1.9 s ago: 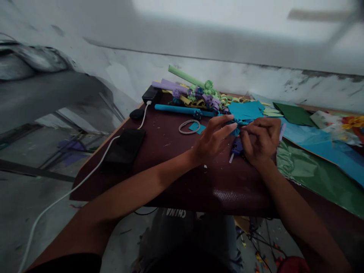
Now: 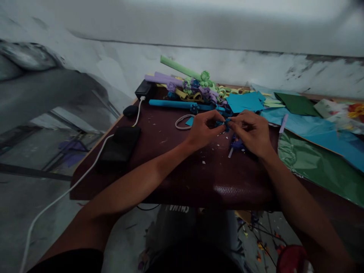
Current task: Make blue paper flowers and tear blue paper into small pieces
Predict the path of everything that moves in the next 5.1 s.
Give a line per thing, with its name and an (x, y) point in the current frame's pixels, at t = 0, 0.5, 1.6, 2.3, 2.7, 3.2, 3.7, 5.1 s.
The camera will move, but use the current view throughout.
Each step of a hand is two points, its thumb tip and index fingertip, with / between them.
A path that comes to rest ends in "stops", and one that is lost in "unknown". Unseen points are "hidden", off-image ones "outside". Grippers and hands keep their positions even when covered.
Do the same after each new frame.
right hand: (227, 123)/(228, 123) (228, 123)/(229, 126) (229, 126)/(234, 130) (230, 130)/(229, 131) (229, 131)/(228, 125) (231, 128)/(228, 122) (233, 126)/(229, 126) (236, 127)/(228, 126)

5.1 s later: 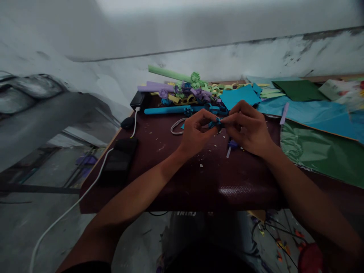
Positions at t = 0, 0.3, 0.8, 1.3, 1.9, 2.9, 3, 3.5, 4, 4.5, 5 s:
small blue paper flower: (218, 123) (218, 121) (219, 123) (220, 123) (221, 121) (219, 130) (218, 130) (219, 125) (216, 126) (218, 123) (220, 122)
left hand: (224, 125)/(215, 123) (222, 124)/(216, 123) (219, 126)/(217, 123) (219, 127)/(218, 123) (219, 126)/(217, 123) (217, 133)/(223, 126) (217, 133)/(222, 125) (216, 129)/(219, 123) (218, 128)/(220, 123) stops
right hand: (227, 125)/(220, 125) (225, 124)/(220, 122) (225, 126)/(230, 136) (227, 126)/(226, 129) (229, 122)/(224, 119) (224, 129)/(225, 126) (224, 128)/(224, 127) (224, 127)/(224, 123) (223, 129)/(224, 135) (224, 128)/(223, 129) (224, 125)/(224, 119)

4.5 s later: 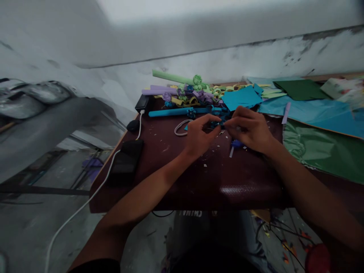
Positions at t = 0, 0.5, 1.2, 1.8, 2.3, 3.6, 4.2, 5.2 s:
small blue paper flower: (221, 124) (223, 122) (222, 123) (226, 133) (226, 132) (224, 129) stops
left hand: (220, 126)/(222, 122) (223, 127)/(223, 124) (223, 126)/(224, 117) (230, 136)/(229, 128) (226, 134)/(229, 127) (226, 131)/(225, 127) (223, 132)/(221, 130) (219, 131)/(220, 129)
right hand: (227, 128)/(226, 129) (227, 125)/(226, 120) (227, 123)/(225, 122) (227, 132)/(233, 132) (227, 130)/(232, 128) (228, 131)/(231, 134) (229, 133)/(230, 137) (230, 128)/(231, 133)

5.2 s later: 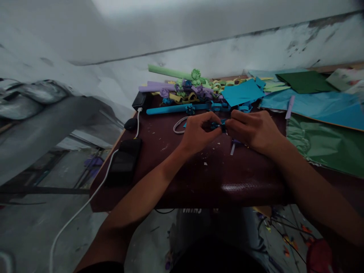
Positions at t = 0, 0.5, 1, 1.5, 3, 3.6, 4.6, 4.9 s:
left hand: (220, 128)/(220, 126) (220, 126)/(222, 123) (220, 124)/(223, 121) (220, 123)/(223, 121) (223, 122)/(222, 115) (224, 125)/(222, 121) (221, 130)/(221, 114) (219, 129)/(225, 120)
right hand: (230, 124)/(232, 130) (228, 126)/(227, 124) (231, 120)/(227, 121) (231, 122)/(226, 121) (230, 125)/(228, 126) (229, 123)/(226, 121) (228, 122)/(222, 122) (229, 124)/(228, 124)

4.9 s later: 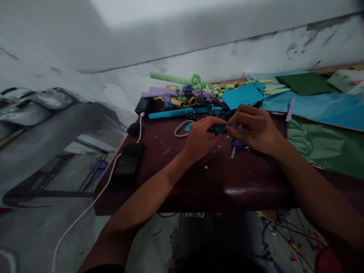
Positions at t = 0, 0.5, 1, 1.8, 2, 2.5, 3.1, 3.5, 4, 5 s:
left hand: (219, 132)/(224, 124) (218, 133)/(224, 128) (218, 135)/(223, 130) (218, 136)/(223, 130) (218, 136)/(224, 130) (219, 135)/(223, 133) (221, 132)/(224, 130) (220, 132)/(223, 129) (224, 129)/(221, 128) (228, 128)/(223, 122)
right hand: (228, 128)/(228, 128) (232, 129)/(232, 134) (232, 130)/(232, 134) (230, 131)/(228, 132) (228, 133)/(228, 134) (229, 132)/(232, 135) (230, 129)/(231, 134) (229, 131)/(230, 134) (229, 128)/(223, 127) (226, 131)/(219, 130)

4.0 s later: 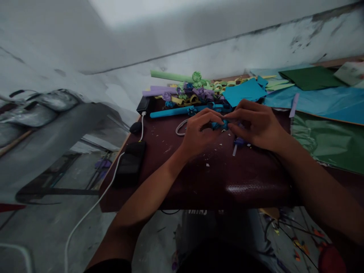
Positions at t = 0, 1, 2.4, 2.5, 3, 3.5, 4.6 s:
small blue paper flower: (222, 125) (219, 126) (223, 113) (224, 113) (225, 119) (223, 128) (221, 123)
left hand: (225, 126)/(222, 125) (229, 125)/(224, 119) (223, 121)/(217, 109) (225, 125)/(219, 109) (228, 130)/(216, 121) (225, 135)/(223, 127) (228, 130)/(223, 119)
right hand: (230, 125)/(224, 124) (227, 128)/(220, 127) (228, 125)/(222, 109) (230, 124)/(221, 109) (229, 127)/(222, 116) (227, 133)/(224, 124) (224, 125)/(232, 127)

